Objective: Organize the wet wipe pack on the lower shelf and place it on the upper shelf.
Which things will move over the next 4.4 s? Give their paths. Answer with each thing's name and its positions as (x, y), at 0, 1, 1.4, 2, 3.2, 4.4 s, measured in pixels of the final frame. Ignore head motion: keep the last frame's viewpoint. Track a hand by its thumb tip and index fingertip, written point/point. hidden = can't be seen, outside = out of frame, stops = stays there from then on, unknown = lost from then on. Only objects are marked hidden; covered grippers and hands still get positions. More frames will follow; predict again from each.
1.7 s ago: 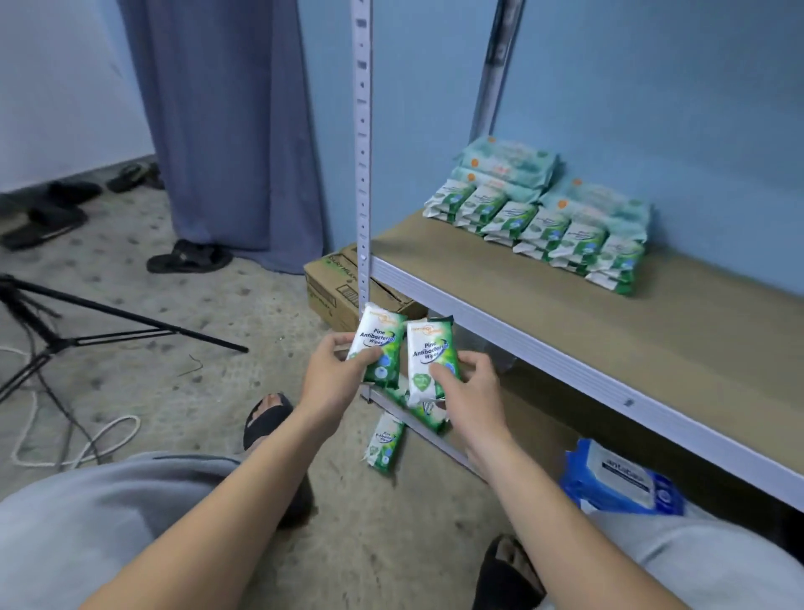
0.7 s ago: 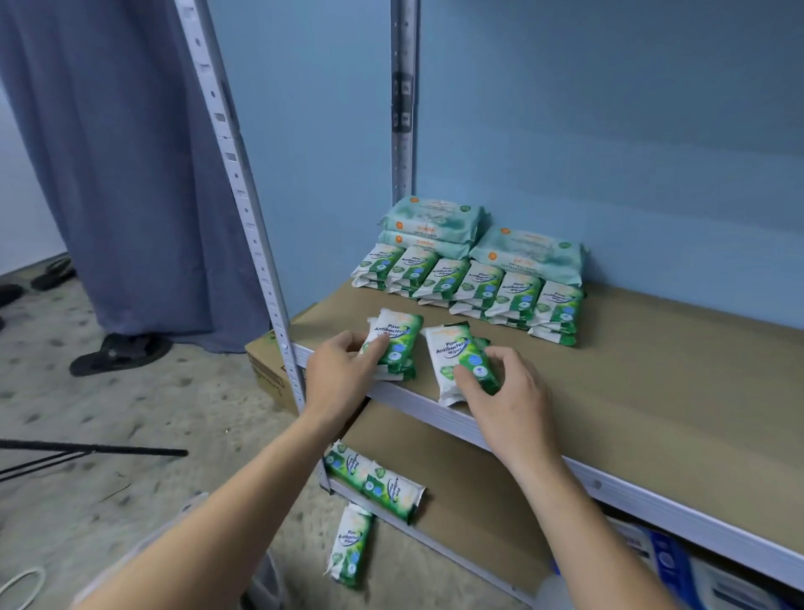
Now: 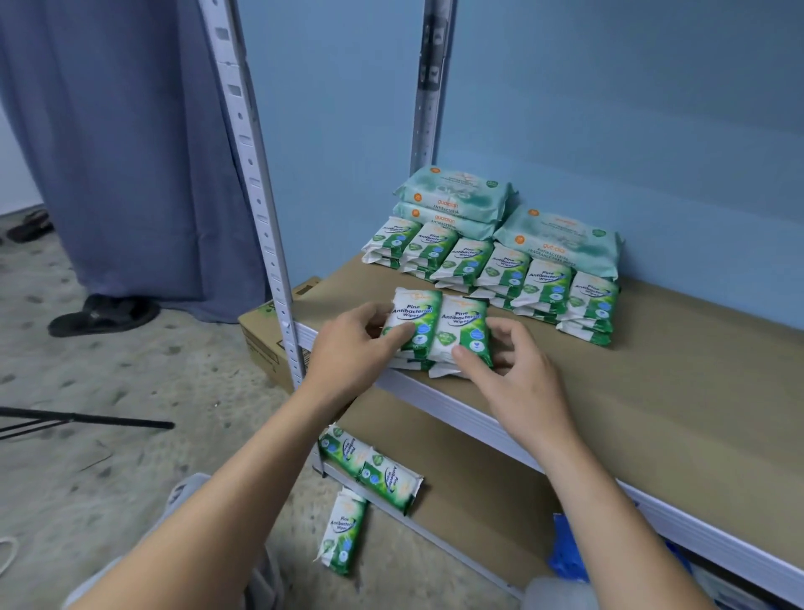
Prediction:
green and white wipe packs: (412, 325) (369, 312) (363, 279) stops
green and white wipe packs: (460, 333) (416, 318) (396, 291) (401, 285) stops
green and white wipe packs: (391, 480) (391, 480) (391, 480) (391, 480) (391, 480) (405, 496)
left hand: (410, 322)/(397, 312) (369, 347)/(362, 310) (341, 307)/(345, 278) (345, 315)/(350, 274) (320, 538)/(307, 523) (346, 551)/(327, 553)
right hand: (459, 351)/(480, 328) (417, 365)/(420, 324) (389, 317)/(401, 298) (397, 315)/(412, 286) (403, 518)/(412, 491) (408, 514)/(421, 509)

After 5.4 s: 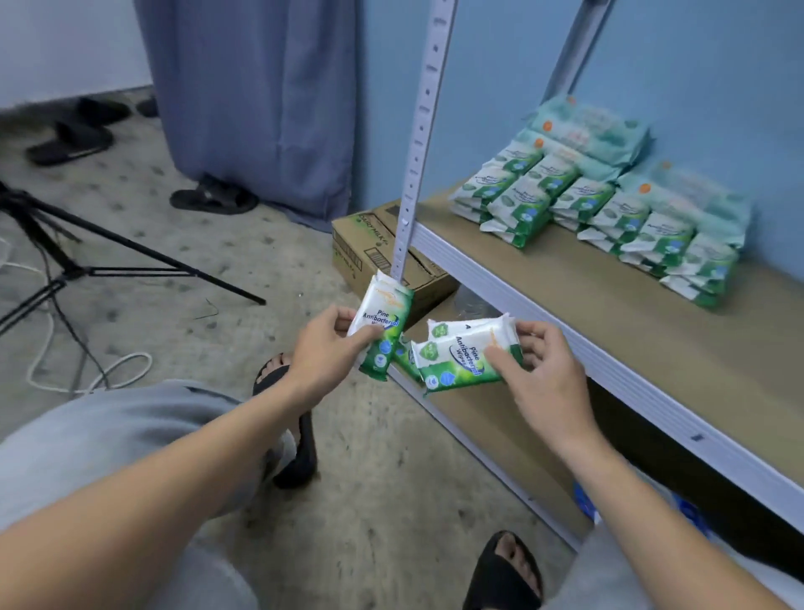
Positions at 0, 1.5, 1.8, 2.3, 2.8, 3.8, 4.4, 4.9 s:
green and white wipe packs: (381, 325) (579, 264) (588, 260) (583, 258) (561, 231) (558, 225) stops
green and white wipe packs: (465, 353) (628, 298) (624, 290) (628, 284) (601, 254) stops
left hand: (379, 330)/(365, 325) (561, 292)/(558, 252) (575, 282)/(566, 250) (560, 289)/(574, 258) (534, 258)/(544, 237) (507, 211)/(510, 190) (497, 216)/(505, 190) (493, 215)/(503, 190)
right hand: (488, 349)/(511, 329) (648, 288)/(667, 276) (635, 283)/(658, 272) (618, 295)/(638, 284) (586, 287)/(616, 248) (512, 305)/(517, 280) (440, 355)/(450, 352) (408, 360)/(422, 355)

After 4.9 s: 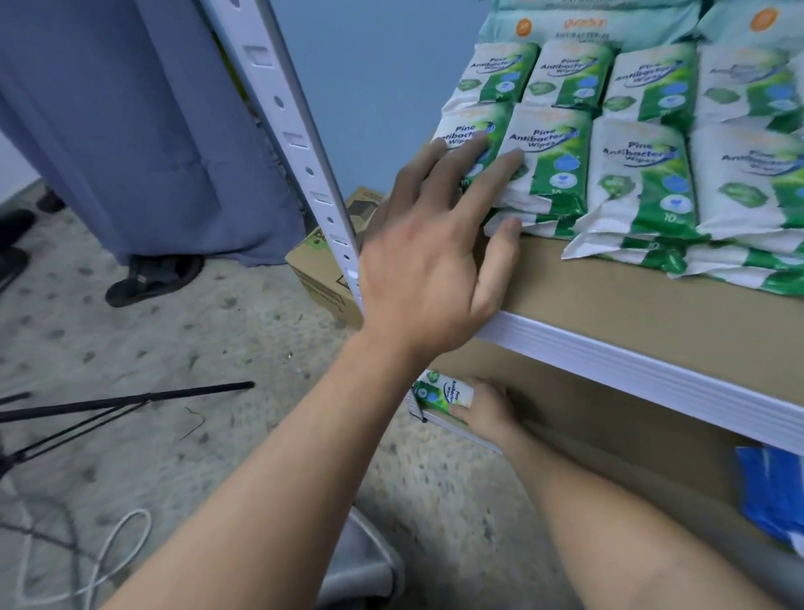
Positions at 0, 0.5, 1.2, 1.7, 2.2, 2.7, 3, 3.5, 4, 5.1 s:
green and white wipe packs: (443, 392) (454, 396) (514, 455) outside outside outside outside outside outside outside
left hand: (502, 210)/(502, 151) (501, 212)/(501, 153) (504, 219)/(503, 161) (713, 282)/(660, 196) (697, 276)/(676, 205) (689, 272)/(673, 202) (689, 271)/(675, 201) (704, 282)/(676, 213) unknown
right hand: (446, 409)/(460, 390) (443, 415)/(470, 410) (513, 477)/(539, 456) outside outside outside outside outside unknown

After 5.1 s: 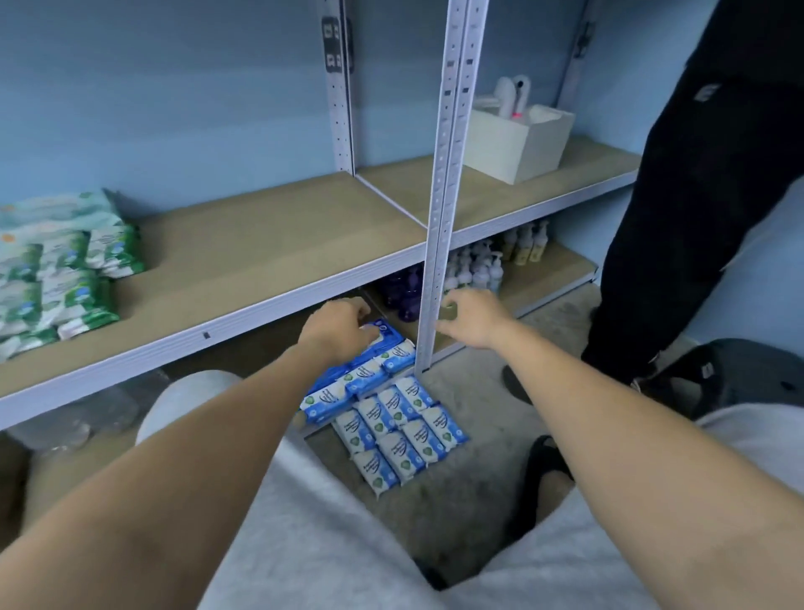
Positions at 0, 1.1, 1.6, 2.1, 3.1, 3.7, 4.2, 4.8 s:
stack of three blue Antabax wipe packs: (327, 376) (304, 376) (302, 381) (297, 385) (313, 367) (376, 339) (357, 244) (330, 237)
left hand: (376, 327)/(365, 313) (294, 378)/(265, 373) (291, 376)/(269, 374) (281, 380)/(264, 373) (287, 361)/(283, 357) (341, 326)/(336, 310) (326, 247)/(320, 225) (295, 226)/(292, 229)
right hand: (434, 323)/(444, 305) (337, 358)/(343, 344) (315, 360)/(329, 349) (307, 365)/(317, 355) (325, 347)/(337, 330) (393, 326)/(393, 308) (376, 208)/(375, 195) (359, 225)/(356, 207)

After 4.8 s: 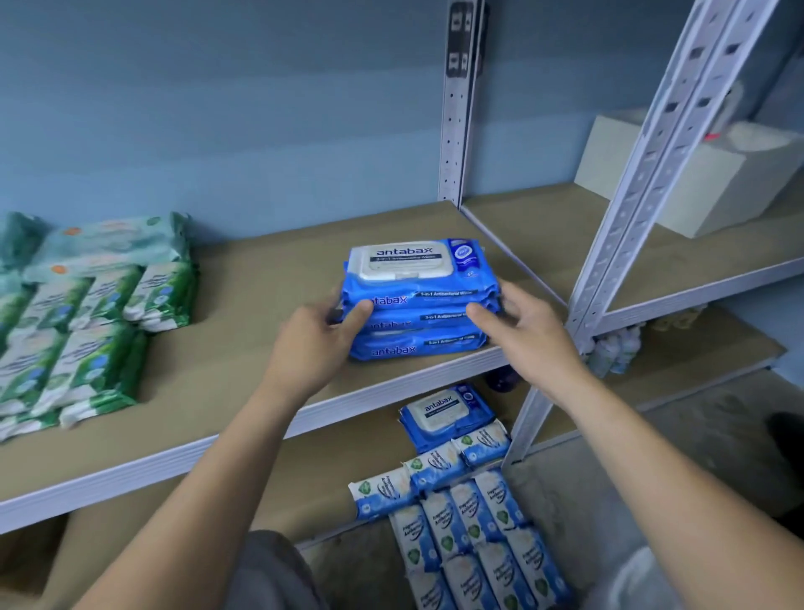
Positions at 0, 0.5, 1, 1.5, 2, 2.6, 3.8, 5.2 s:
stack of three blue Antabax wipe packs: (418, 294) (415, 294) (417, 294) (414, 297) (415, 297) (411, 299) (399, 300) (409, 195)
left hand: (372, 300)/(369, 298) (348, 304)/(344, 305) (351, 297)/(349, 278) (332, 303)/(345, 292) (343, 326)/(338, 305) (339, 344)/(325, 323) (322, 338)/(318, 315) (342, 300)/(331, 275)
right hand: (469, 308)/(467, 278) (481, 293)/(488, 287) (484, 291)/(486, 264) (490, 287)/(485, 277) (483, 314)/(490, 301) (483, 323)/(494, 309) (416, 350)/(411, 284) (424, 226)/(418, 183)

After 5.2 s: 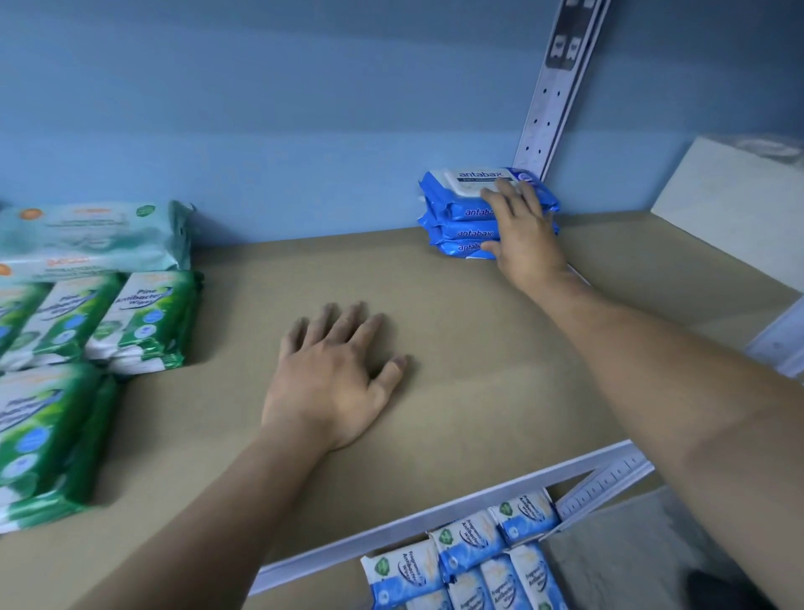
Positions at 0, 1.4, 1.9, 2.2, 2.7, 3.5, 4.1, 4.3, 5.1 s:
stack of two blue Antabax wipe packs: (488, 482) (488, 482) (488, 482) (488, 482) (486, 474) (466, 465) (509, 529) (552, 579) (569, 557)
left hand: (404, 353)/(381, 309) (446, 429)/(408, 384) outside/(531, 601) (500, 595)/(475, 550) (474, 512)/(441, 489) (444, 488)/(422, 469) (480, 566)/(466, 539) outside/(475, 561) outside/(419, 509)
right hand: (489, 250)/(490, 196) (558, 386)/(583, 322) (593, 560)/(602, 522) (548, 553)/(556, 511) (510, 487)/(523, 461) (492, 472)/(511, 452) (547, 536)/(563, 511) (598, 591)/(616, 566) (656, 575)/(674, 499)

